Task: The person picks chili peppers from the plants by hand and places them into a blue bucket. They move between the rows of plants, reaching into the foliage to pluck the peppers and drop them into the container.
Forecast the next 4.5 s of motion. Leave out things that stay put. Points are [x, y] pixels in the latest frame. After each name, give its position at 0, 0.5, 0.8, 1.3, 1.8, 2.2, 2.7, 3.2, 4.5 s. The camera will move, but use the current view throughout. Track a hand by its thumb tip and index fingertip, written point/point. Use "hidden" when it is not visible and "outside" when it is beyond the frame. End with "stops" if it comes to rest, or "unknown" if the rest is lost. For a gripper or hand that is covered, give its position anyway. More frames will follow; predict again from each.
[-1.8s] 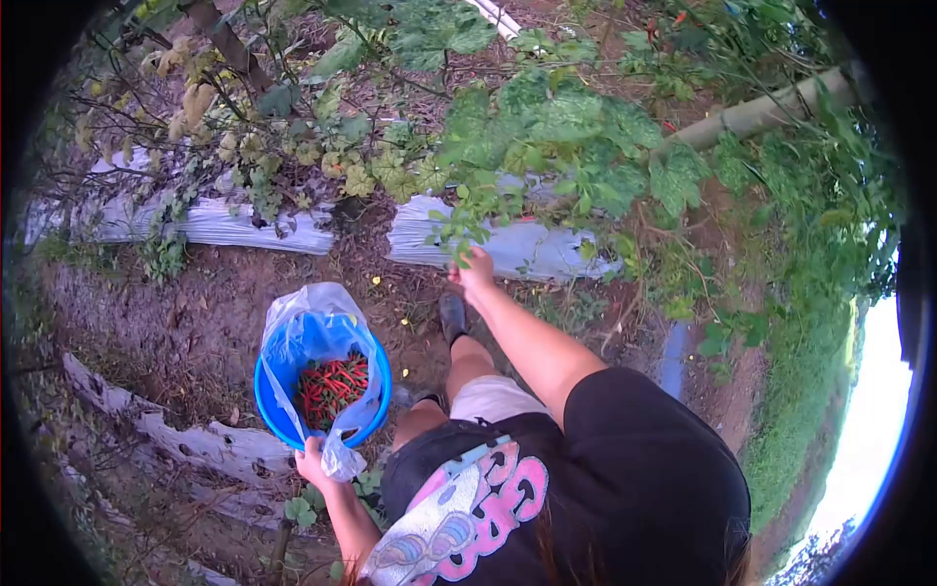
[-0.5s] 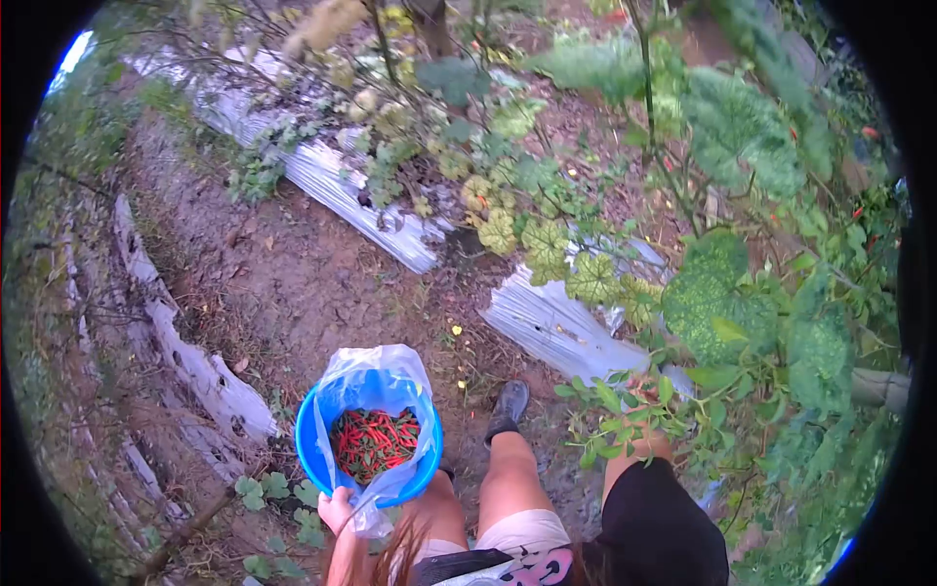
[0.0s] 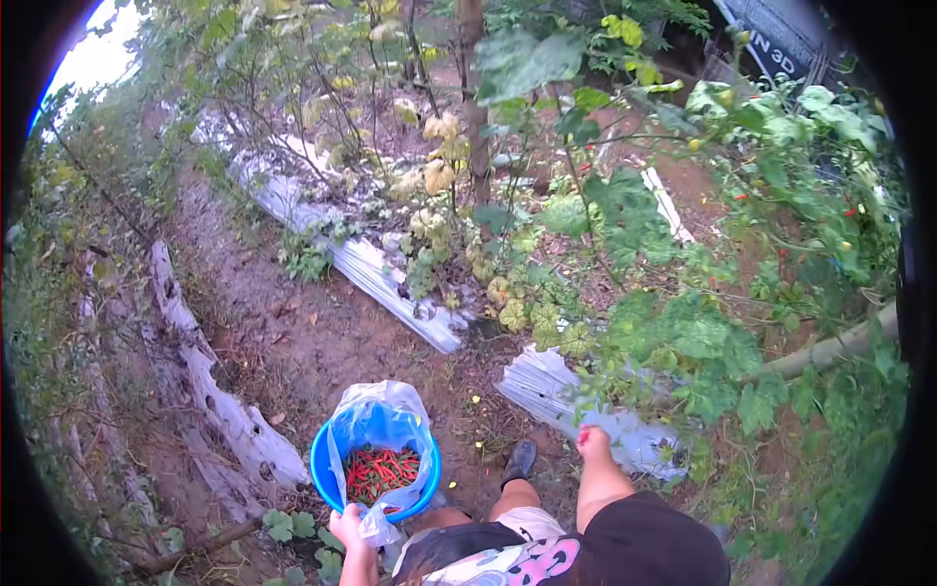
blue bucket with plastic liner: [375, 461] [344, 464] [341, 429] [305, 348] [304, 330] [305, 301] [306, 295] [317, 305] [314, 314]
red chili pepper: [583, 437] [372, 437] hidden hidden hidden hidden hidden hidden hidden
left hand: [355, 509]/[353, 508] [317, 505]/[316, 505] [310, 472]/[307, 472] [278, 397]/[273, 400] [279, 361]/[279, 363] [277, 337]/[277, 340] [291, 336]/[289, 338] [284, 337]/[279, 337] [284, 355]/[280, 355]
right hand: [588, 430]/[587, 426] [368, 438]/[364, 437] [407, 367]/[406, 357] [557, 173]/[560, 173] [566, 204]/[581, 197] [563, 208]/[585, 201] [555, 185]/[551, 184] [545, 257]/[536, 261] [564, 242]/[568, 241]

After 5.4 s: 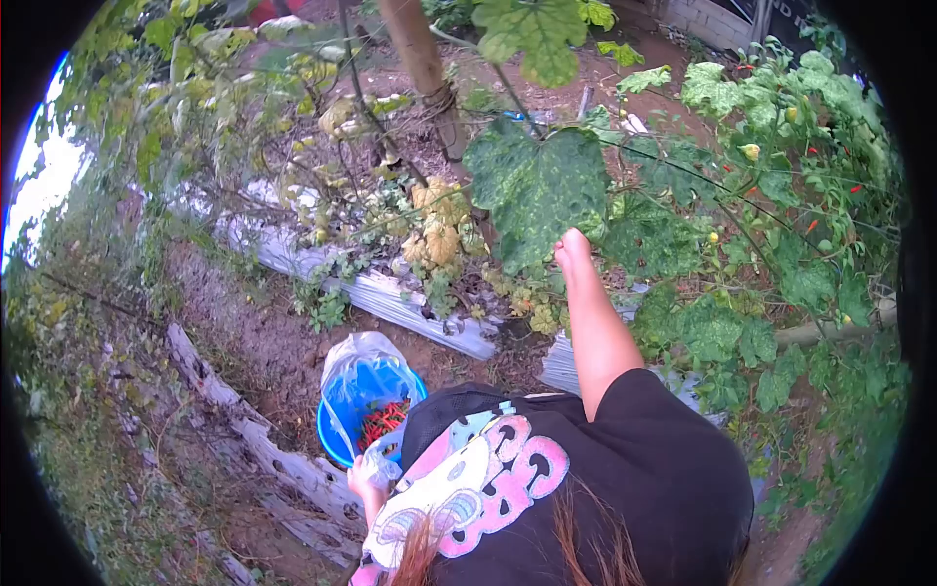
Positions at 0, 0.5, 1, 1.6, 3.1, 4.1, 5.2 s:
blue bucket with plastic liner: [370, 413] [364, 418] [363, 412] [369, 411] [372, 417] [302, 456] [264, 464]
left hand: [372, 456]/[366, 454] [384, 449]/[377, 444] [386, 455]/[376, 448] [372, 456]/[374, 460] [374, 464]/[373, 467] [309, 490]/[308, 492] [280, 470]/[280, 470]
right hand: [565, 226]/[565, 227] [549, 221]/[562, 215] [559, 224]/[567, 220] [556, 212]/[558, 216] [507, 276]/[507, 278] [499, 357]/[503, 353] [260, 292]/[262, 295]

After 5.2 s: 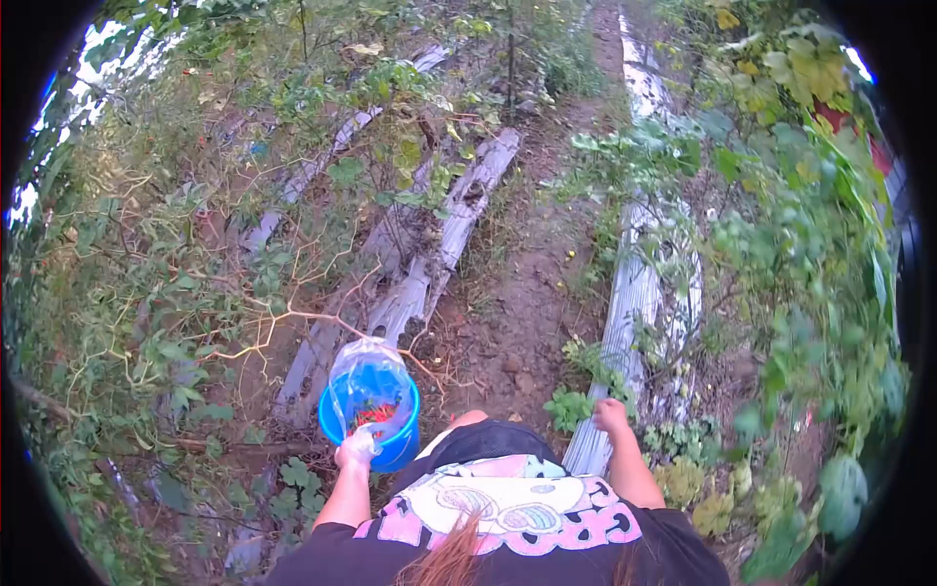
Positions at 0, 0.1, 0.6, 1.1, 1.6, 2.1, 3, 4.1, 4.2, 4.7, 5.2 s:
blue bucket with plastic liner: [370, 412] [368, 415] [369, 351] [425, 248] [468, 212] [485, 149] [520, 103] [609, 57] [611, 54] [605, 48] [600, 54]
small bunch of red chili peppers: hidden hidden hidden [592, 102] [628, 81] [642, 106] hidden hidden hidden hidden hidden
left hand: [368, 444]/[368, 436] [369, 445]/[365, 444] [413, 270]/[414, 272] [444, 237]/[441, 239] [482, 196]/[475, 198] [504, 136]/[497, 138] [532, 98]/[528, 99] [597, 52]/[596, 51] [600, 48]/[599, 47] [594, 42]/[593, 42] [588, 42]/[587, 43]
right hand: [598, 406]/[594, 404] [577, 375]/[575, 372] [562, 242]/[561, 241] [596, 101]/[592, 99] [631, 81]/[629, 80] [638, 105]/[637, 105] [604, 68]/[603, 70] [621, 49]/[621, 45] [626, 48]/[626, 46] [619, 43]/[625, 44] [615, 57]/[615, 59]

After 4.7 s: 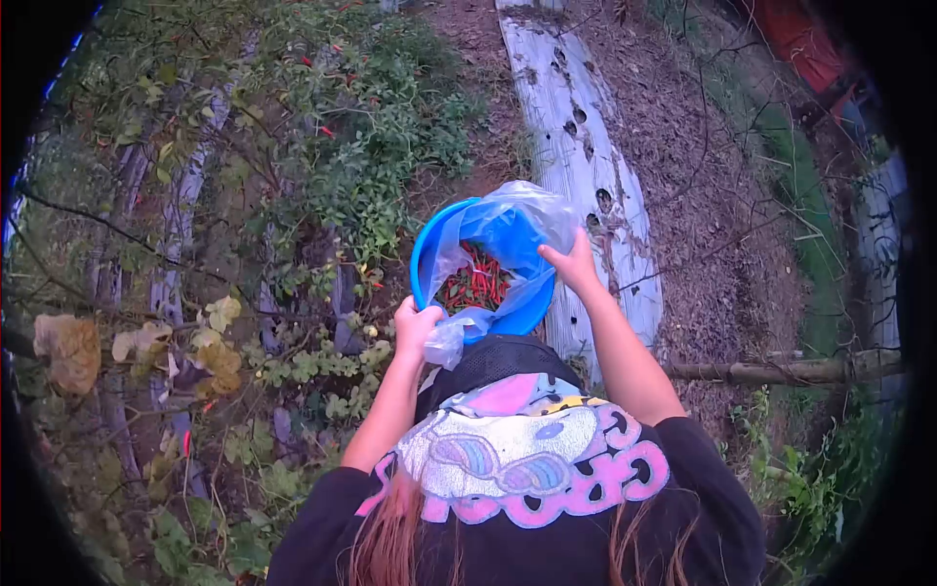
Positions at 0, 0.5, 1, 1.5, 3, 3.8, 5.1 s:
blue bucket with plastic liner: [483, 272] [457, 205] [482, 171] [470, 149] [462, 140] stops
left hand: [437, 310]/[434, 305] [414, 235]/[410, 235] [420, 290]/[412, 293] [419, 311]/[418, 319] [410, 222]/[406, 227] [343, 77]/[350, 75] [368, 27]/[364, 31]
right hand: [542, 247]/[565, 220] [520, 233]/[517, 230] [520, 191]/[523, 192] [499, 169]/[503, 170] [484, 108]/[483, 107] [346, 58]/[344, 57] [333, 22]/[337, 26]

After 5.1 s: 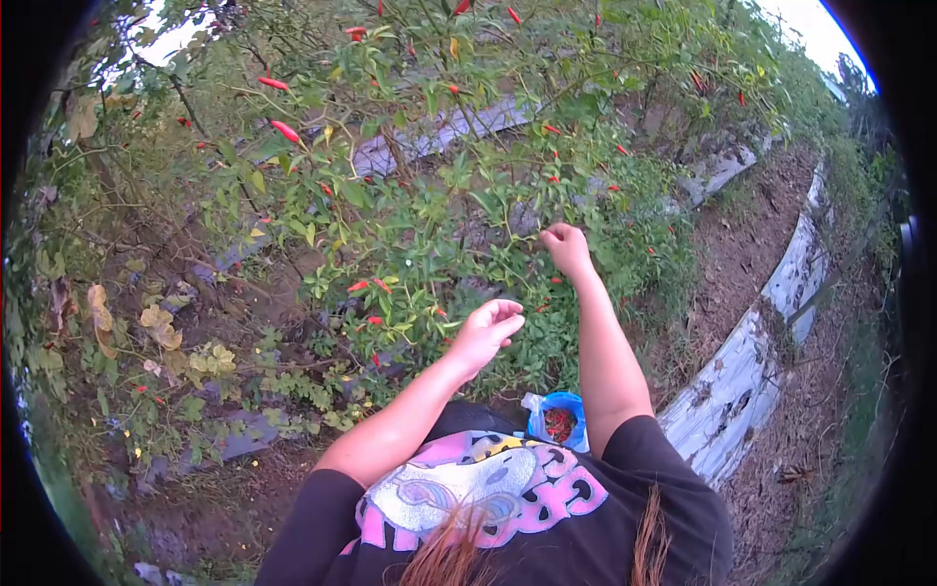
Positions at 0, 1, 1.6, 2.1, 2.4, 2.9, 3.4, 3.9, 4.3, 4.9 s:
handful of red chili peppers: hidden hidden hidden [425, 171] [351, 126] [399, 250] [415, 294] [427, 326] [451, 335] [442, 347]
left hand: [520, 319]/[521, 311] [520, 264]/[518, 262] [321, 180]/[306, 174] [338, 152]/[339, 139] [333, 162]/[333, 153] [311, 186]/[295, 159] [341, 345]/[331, 338] [404, 337]/[405, 323] [412, 333]/[413, 326] [419, 337]/[417, 332]
right hand: [544, 234]/[548, 239] [534, 267]/[534, 269] [552, 289]/[542, 289] [389, 179]/[393, 165] [323, 146]/[341, 137] [396, 225]/[393, 230] [417, 299]/[411, 313] [410, 327]/[417, 322] [433, 336]/[439, 329] [425, 344]/[432, 342]

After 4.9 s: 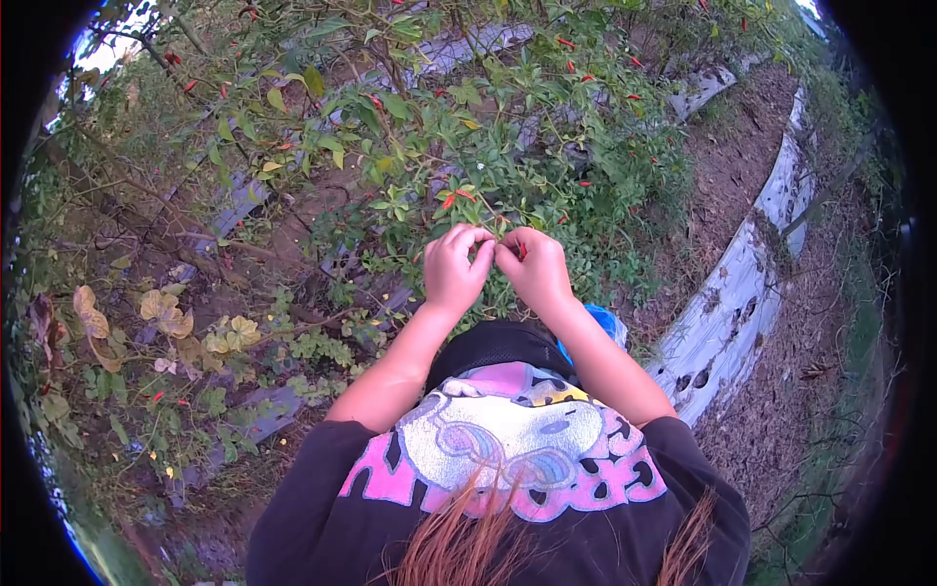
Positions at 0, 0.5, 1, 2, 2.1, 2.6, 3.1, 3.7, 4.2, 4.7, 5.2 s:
handful of red chili peppers: [520, 251] hidden hidden [502, 176] [500, 180] [566, 194] hidden hidden hidden [575, 213] [578, 229]
left hand: [492, 244]/[487, 240] [451, 200]/[442, 182] [453, 195]/[454, 190] [460, 202]/[457, 199] [459, 202]/[456, 201] [438, 204]/[424, 187] [463, 227]/[469, 221] [482, 221]/[473, 221] [502, 202]/[491, 200] [494, 247]/[472, 221] [520, 265]/[521, 254]
right hand: [502, 250]/[508, 248] [495, 199]/[490, 197] [475, 191]/[477, 182] [475, 185]/[481, 186] [472, 189]/[480, 187] [562, 168]/[559, 183] [504, 217]/[506, 210] [493, 230]/[498, 224] [512, 203]/[523, 206] [576, 189]/[575, 200] [572, 213]/[575, 219]

